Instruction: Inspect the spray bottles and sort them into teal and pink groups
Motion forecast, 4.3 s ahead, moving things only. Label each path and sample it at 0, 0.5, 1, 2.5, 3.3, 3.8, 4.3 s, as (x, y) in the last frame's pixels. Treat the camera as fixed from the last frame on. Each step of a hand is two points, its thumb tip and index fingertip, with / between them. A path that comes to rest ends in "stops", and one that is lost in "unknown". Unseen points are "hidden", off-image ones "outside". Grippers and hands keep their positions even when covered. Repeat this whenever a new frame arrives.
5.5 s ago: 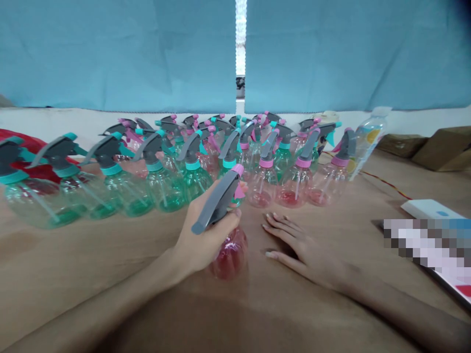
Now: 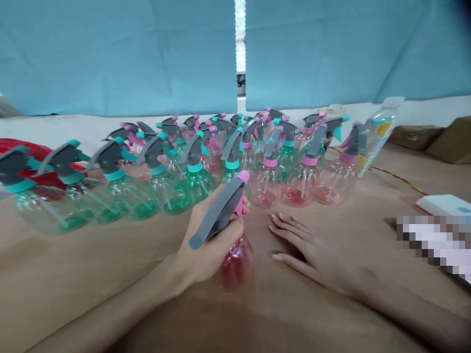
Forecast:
pink spray bottle with grey trigger head: (231, 235) (233, 232) hidden (257, 248) (257, 249) (259, 243) (257, 244)
left hand: (238, 219)/(244, 214) (243, 214)/(241, 201) unknown
right hand: (279, 259)/(270, 226) (277, 266)/(267, 228) (279, 302)/(265, 229) (282, 286)/(265, 223) (285, 289)/(267, 227) (285, 294)/(268, 227) (280, 299)/(266, 228)

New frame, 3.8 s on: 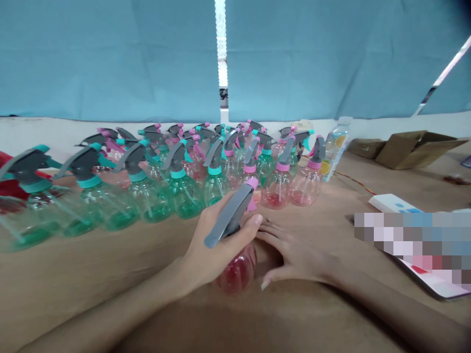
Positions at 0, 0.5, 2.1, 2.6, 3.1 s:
pink spray bottle with grey trigger head: (235, 241) (234, 242) (340, 170) (338, 169) (339, 175)
left hand: (258, 218)/(249, 218) (253, 218)/(246, 221) (323, 255)/(313, 228) (319, 246)/(312, 225) (317, 246)/(312, 225)
right hand: (264, 292)/(249, 230) (259, 296)/(247, 231) (336, 185)/(330, 170) (336, 185)/(332, 169) (345, 184)/(350, 162)

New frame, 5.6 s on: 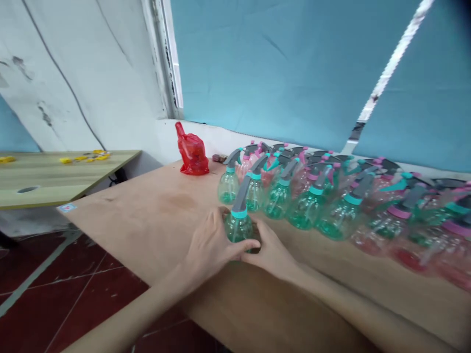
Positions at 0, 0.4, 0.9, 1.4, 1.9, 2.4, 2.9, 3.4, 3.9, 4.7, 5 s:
teal spray bottle with grey trigger head: (239, 218) (308, 251) (364, 249) (373, 246) (373, 247) (371, 246) (371, 246) (368, 247) (371, 247) (366, 247) (371, 246)
right hand: (237, 257)/(245, 214) (304, 294)/(306, 234) (360, 302)/(349, 247) (367, 308)/(349, 256) (367, 306)/(347, 258) (367, 296)/(347, 259) (367, 284)/(352, 258) stops

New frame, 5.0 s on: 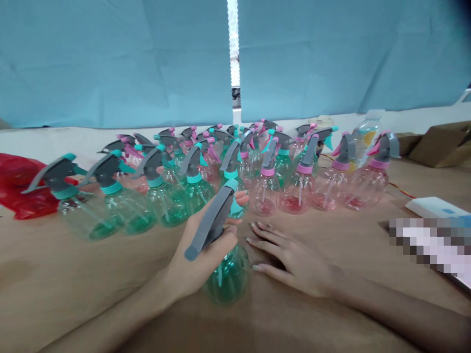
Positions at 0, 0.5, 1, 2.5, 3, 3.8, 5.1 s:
left hand: (236, 234)/(245, 195) (239, 228)/(249, 196) (233, 231)/(244, 216) (238, 225)/(243, 197) (237, 224)/(243, 199) (235, 236)/(243, 225) (236, 228)/(246, 202)

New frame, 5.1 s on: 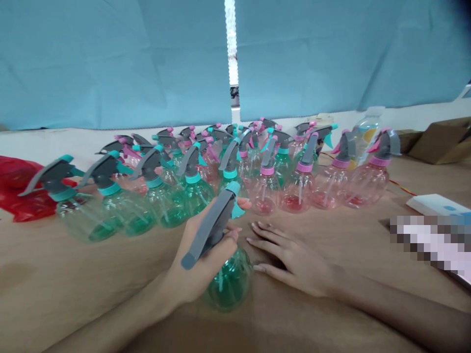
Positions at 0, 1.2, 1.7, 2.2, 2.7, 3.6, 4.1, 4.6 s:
left hand: (236, 229)/(245, 202) (237, 227)/(246, 202) (233, 237)/(243, 224) unknown

